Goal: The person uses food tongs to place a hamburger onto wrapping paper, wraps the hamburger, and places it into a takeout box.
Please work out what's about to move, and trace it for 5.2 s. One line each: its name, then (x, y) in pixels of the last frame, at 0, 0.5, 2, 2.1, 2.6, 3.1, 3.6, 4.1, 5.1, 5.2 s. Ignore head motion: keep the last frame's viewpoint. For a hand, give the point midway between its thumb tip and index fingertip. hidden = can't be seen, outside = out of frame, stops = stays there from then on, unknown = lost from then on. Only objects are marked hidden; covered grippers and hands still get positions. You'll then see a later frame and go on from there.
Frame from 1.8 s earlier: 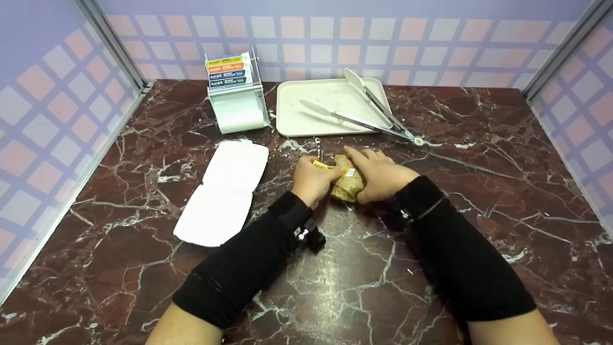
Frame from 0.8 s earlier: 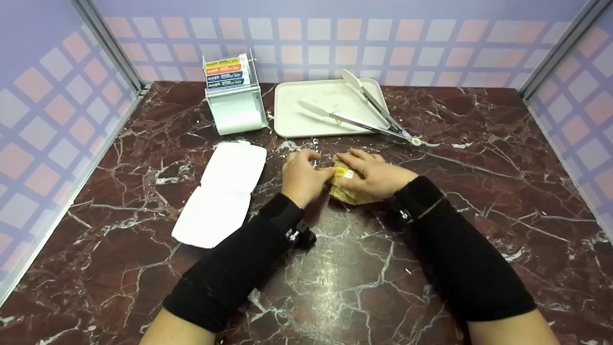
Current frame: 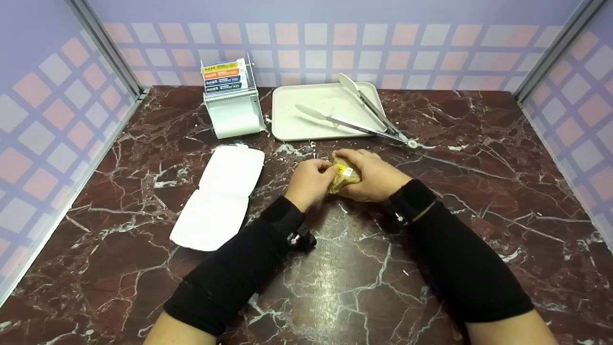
paper-wrapped hamburger: (349, 175) (347, 174) (352, 176) (353, 174) (357, 174) (361, 172) (360, 172) (365, 172) (385, 172) (386, 172)
white and green clamshell takeout box: (220, 196) (220, 196) (221, 198) (221, 199) (237, 205) (258, 203) (252, 211) (295, 184) (336, 174) (337, 174)
yellow label sticker: (342, 172) (341, 168) (347, 171) (348, 170) (352, 170) (356, 168) (356, 168) (362, 168) (381, 166) (383, 166)
left hand: (334, 164) (344, 166) (204, 177) (204, 181) (215, 190) (238, 184) (230, 195) (269, 175) (312, 164) (314, 164)
right hand: (334, 170) (331, 168) (344, 168) (346, 168) (350, 167) (354, 166) (352, 166) (358, 166) (380, 164) (381, 165)

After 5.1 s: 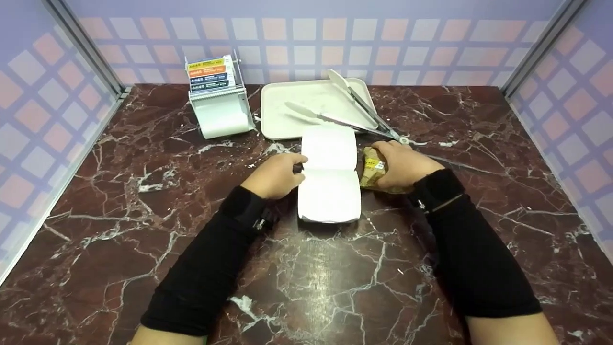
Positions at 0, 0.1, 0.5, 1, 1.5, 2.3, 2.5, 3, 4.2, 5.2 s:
paper-wrapped hamburger: (377, 170) (379, 170) (381, 156) (338, 168) (328, 186) (328, 193) (328, 193) (336, 193) (339, 198) (337, 186)
yellow label sticker: (374, 164) (375, 164) (377, 151) (334, 167) (322, 182) (324, 190) (322, 190) (321, 191) (321, 196) (320, 184)
left hand: (304, 163) (306, 163) (306, 165) (305, 162) (307, 162) (316, 169) (319, 183) (317, 186) (324, 190) (322, 178)
right hand: (372, 162) (373, 162) (373, 151) (324, 169) (319, 181) (318, 190) (317, 191) (339, 188) (360, 145) (357, 130)

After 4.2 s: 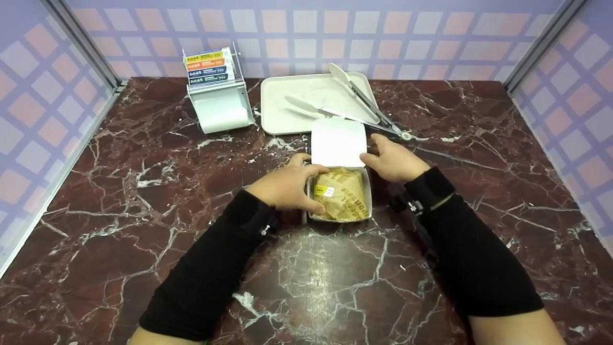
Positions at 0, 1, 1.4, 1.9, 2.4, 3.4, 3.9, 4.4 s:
paper-wrapped hamburger: (341, 195) (339, 182) (338, 176) (339, 178) (339, 186) hidden hidden hidden
white and green clamshell takeout box: (339, 170) (337, 159) (336, 157) (338, 160) (340, 167) (335, 159) stops
yellow label sticker: (323, 192) (322, 180) (322, 173) (326, 175) hidden hidden hidden hidden
left hand: (326, 186) (323, 174) (321, 167) (317, 137) (324, 154) (322, 163) stops
right hand: (362, 141) (359, 125) (355, 123) (355, 132) (352, 157) (342, 159) stops

